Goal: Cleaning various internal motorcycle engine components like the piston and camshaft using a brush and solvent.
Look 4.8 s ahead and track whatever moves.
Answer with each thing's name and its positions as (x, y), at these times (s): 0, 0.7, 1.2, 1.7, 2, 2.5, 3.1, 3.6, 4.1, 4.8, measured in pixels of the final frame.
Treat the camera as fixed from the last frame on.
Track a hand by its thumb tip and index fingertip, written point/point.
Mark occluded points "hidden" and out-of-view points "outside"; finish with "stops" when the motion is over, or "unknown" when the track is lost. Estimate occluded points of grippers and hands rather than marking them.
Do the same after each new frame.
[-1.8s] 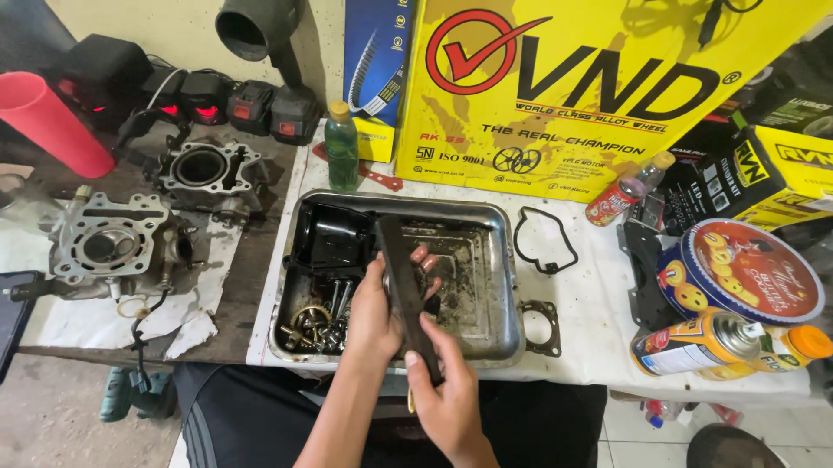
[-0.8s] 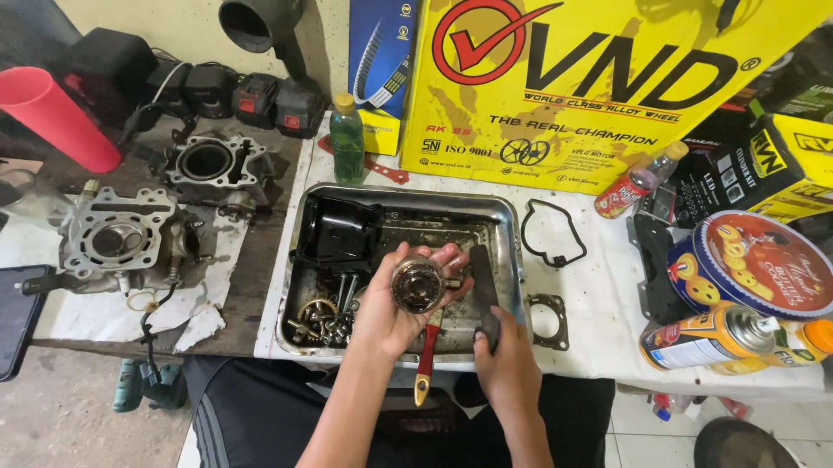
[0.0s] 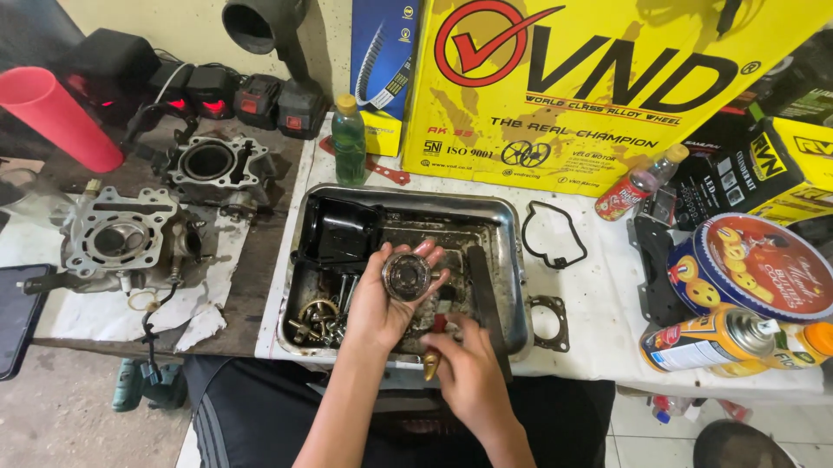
red-handled paintbrush: (435, 339) (462, 296) (481, 308) (471, 317) (465, 318) (493, 308) (489, 305) (470, 314) (464, 318) (490, 312)
left hand: (383, 247)/(400, 253) (365, 250)/(381, 254) (374, 256)/(386, 258) (372, 252)/(388, 255) (375, 253)/(392, 255) (383, 258)/(398, 255) (379, 256)/(391, 258) (377, 250)/(388, 258) (368, 244)/(393, 253) (382, 255)/(414, 253)
right hand: (439, 360)/(426, 339) (482, 310)/(483, 293) (500, 319)/(503, 309) (490, 324)/(487, 315) (485, 330)/(485, 316) (502, 323)/(501, 309) (500, 319)/(499, 305) (487, 332)/(487, 316) (482, 331)/(481, 316) (503, 327)/(501, 313)

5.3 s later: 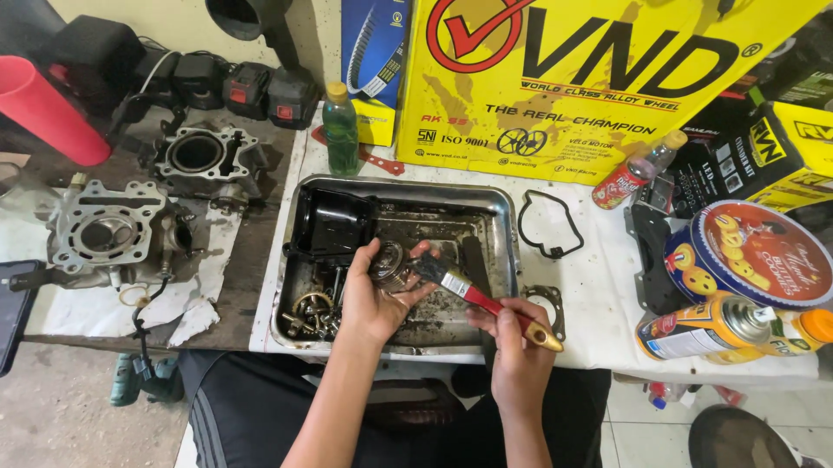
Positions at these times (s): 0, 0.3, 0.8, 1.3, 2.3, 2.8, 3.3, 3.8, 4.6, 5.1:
round metal piston: (388, 263) (395, 267) (393, 269) (392, 262) (442, 319) (437, 316) stops
red-handled paintbrush: (487, 303) (474, 304) (483, 308) (472, 308) (523, 294) (516, 299) (508, 300) (480, 298) (457, 275) (464, 279)
long black timing chain guide: (424, 207) (424, 207) (424, 207) (424, 207) (424, 207) (424, 207) (424, 207) (427, 202) (418, 232) (412, 258)
left hand: (373, 244)/(412, 239) (376, 246)/(417, 241) (375, 248)/(414, 245) (375, 244)/(396, 245) (444, 316)/(429, 318) (443, 298)/(421, 284) (412, 208)/(413, 198) (403, 204)/(404, 196) (398, 253)/(397, 254) (386, 283)/(397, 272)
right hand: (500, 317)/(498, 301) (484, 320)/(484, 303) (495, 320)/(494, 305) (489, 320)/(483, 306) (535, 305)/(534, 295) (527, 309)/(524, 298) (512, 312)/(516, 300) (477, 311)/(480, 297) (460, 282)/(456, 271) (468, 290)/(470, 272)

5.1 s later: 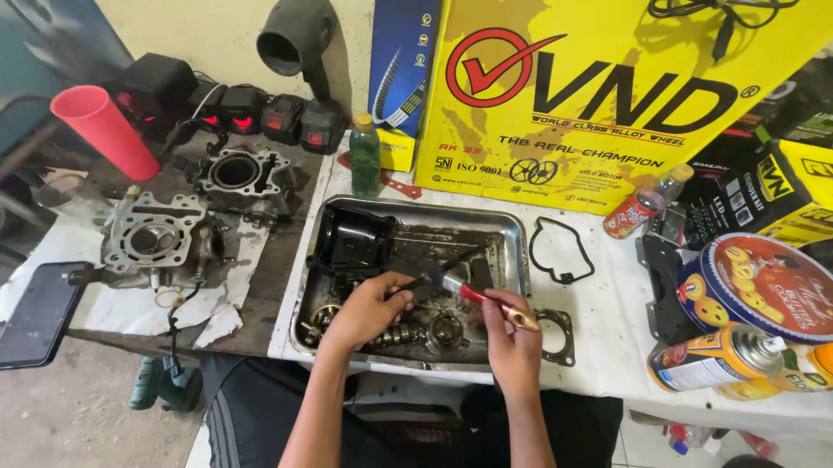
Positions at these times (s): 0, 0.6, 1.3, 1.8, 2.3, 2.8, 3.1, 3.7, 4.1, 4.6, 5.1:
red-handled paintbrush: (479, 298) (513, 291) (511, 299) (490, 299) (457, 307) (449, 313) (491, 297) (504, 297) (495, 301) (476, 307) (464, 307)
left hand: (404, 299)/(416, 291) (407, 301)/(415, 289) (398, 307)/(409, 296) (390, 305)/(400, 294) (391, 299)/(403, 283) (392, 296)/(405, 274) (395, 305)/(409, 276) (393, 310)/(408, 285) (387, 308)/(401, 281) stops
right hand: (483, 308)/(484, 292) (509, 303)/(515, 290) (519, 306)/(519, 292) (485, 310)/(488, 292) (452, 314)/(453, 298) (443, 325)/(445, 306) (485, 309)/(493, 289) (500, 309)/(508, 292) (493, 311)/(497, 294) (474, 316)/(476, 301) (467, 320)/(465, 302)

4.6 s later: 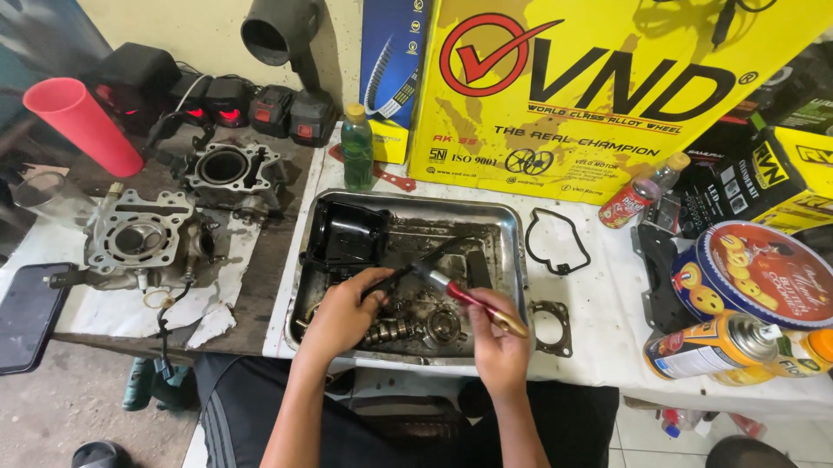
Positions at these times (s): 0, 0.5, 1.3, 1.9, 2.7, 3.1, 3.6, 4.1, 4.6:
red-handled paintbrush: (467, 298) (456, 298) (494, 287) (498, 288) (497, 290) (498, 285) (473, 296) (458, 303) (503, 278)
left hand: (376, 299)/(390, 273) (373, 303)/(386, 277) (371, 306)/(375, 263) (369, 304)/(376, 266) (393, 302)/(387, 269) (385, 298)/(385, 270) (388, 298)/(385, 264) (391, 298)/(391, 277) (386, 300)/(392, 275)
right hand: (466, 307)/(468, 291) (459, 311)/(457, 293) (492, 299)/(493, 282) (501, 297)/(502, 280) (494, 301)/(495, 284) (500, 296)/(501, 277) (472, 309)/(470, 287) (459, 315)/(453, 297) (499, 296)/(505, 278)

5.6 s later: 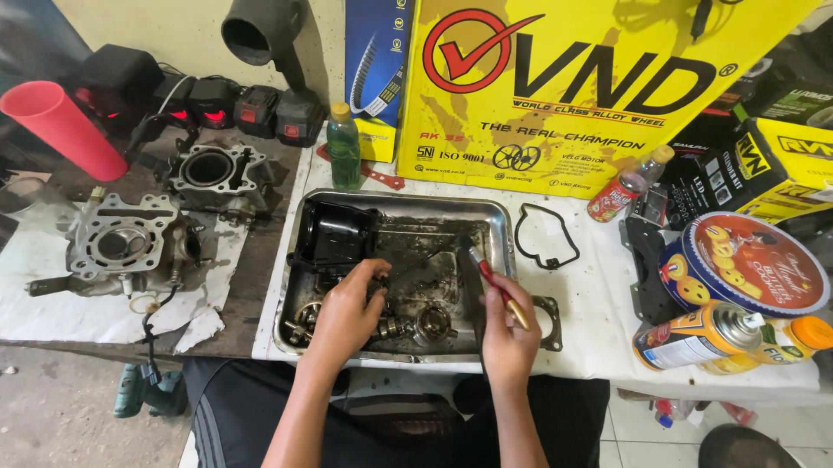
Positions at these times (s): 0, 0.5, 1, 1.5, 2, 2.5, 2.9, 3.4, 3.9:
red-handled paintbrush: (493, 278) (451, 300) (437, 310) (425, 326) (436, 321) (431, 321) (436, 327) (436, 329) (444, 311)
long black timing chain guide: (416, 266) (413, 252) (405, 240) (414, 238) (396, 234) (377, 231) (382, 224) (365, 230) (364, 243)
left hand: (378, 298)/(384, 267) (376, 295)/(376, 258) (376, 294)/(378, 253) (377, 273)/(390, 259) (369, 272)/(390, 262) (373, 271)/(385, 267) (362, 265)/(386, 265) (354, 262)/(370, 275) (368, 269)/(369, 271)
right hand: (485, 296)/(492, 277) (446, 313)/(447, 291) (434, 328)/(433, 307) (424, 345)/(421, 324) (436, 341)/(434, 319) (433, 341)/(428, 323) (441, 345)/(433, 329) (444, 344)/(435, 329) (451, 337)/(446, 314)

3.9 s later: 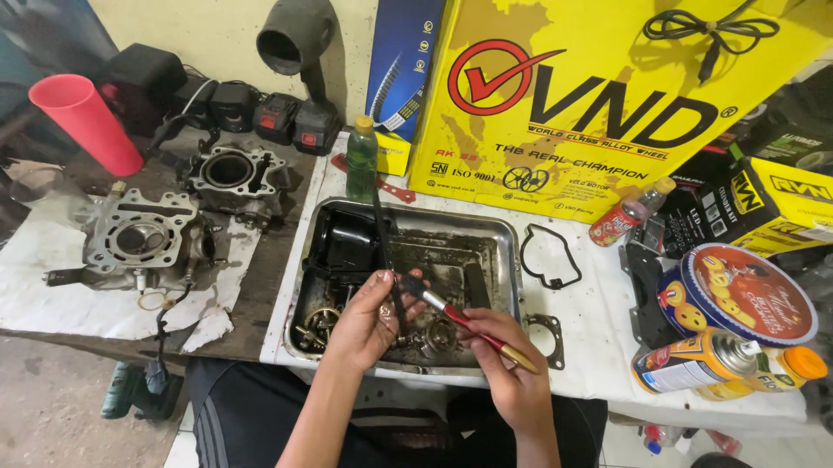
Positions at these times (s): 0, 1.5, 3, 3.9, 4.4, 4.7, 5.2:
round metal piston: (439, 337) (439, 337) (439, 337) (439, 337) (439, 337) (439, 337) (479, 331)
red-handled paintbrush: (465, 321) (485, 320) (494, 308) (544, 297) (509, 306) (471, 310) (501, 303)
long black timing chain guide: (385, 254) (437, 264) (396, 242) (381, 322) (395, 322) stops
left hand: (387, 278)/(388, 280) (412, 295)/(425, 292) (380, 305)/(384, 285) (348, 345)/(356, 323) (369, 312)/(382, 292) (384, 298)/(381, 282) (487, 333)/(488, 323)
right hand: (470, 346)/(466, 324) (490, 337)/(484, 317) (496, 324)/(494, 302) (552, 307)/(552, 291) (515, 310)/(513, 296) (472, 320)/(467, 305) (512, 312)/(508, 298)

